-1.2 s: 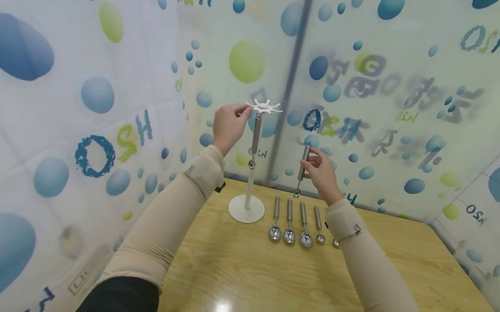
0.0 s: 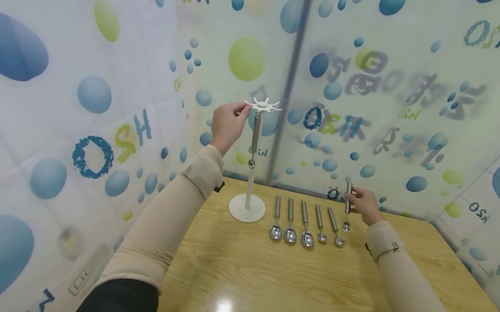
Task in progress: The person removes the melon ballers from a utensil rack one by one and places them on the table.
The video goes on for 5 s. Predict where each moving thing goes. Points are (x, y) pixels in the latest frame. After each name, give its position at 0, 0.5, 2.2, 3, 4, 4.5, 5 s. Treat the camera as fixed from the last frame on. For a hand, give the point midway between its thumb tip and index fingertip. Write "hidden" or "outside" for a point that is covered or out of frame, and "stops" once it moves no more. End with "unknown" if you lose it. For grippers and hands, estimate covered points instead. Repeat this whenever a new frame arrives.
small steel melon baller: (348, 205) (350, 221) (347, 228) hidden (347, 225) stops
small steel melon baller: (255, 139) (255, 139) (255, 139) (255, 139) (254, 141) (262, 148) (298, 165)
right hand: (344, 190) (344, 205) (344, 214) (273, 141) (251, 130) (258, 137) (296, 153)

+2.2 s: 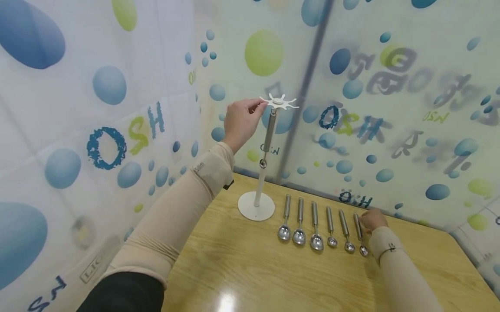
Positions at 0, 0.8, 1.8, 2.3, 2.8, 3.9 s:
small steel melon baller: (269, 139) (269, 139) (268, 139) (276, 147) (312, 166) (381, 214)
right hand: (356, 218) (287, 139) (265, 128) (272, 135) (310, 153) (380, 203)

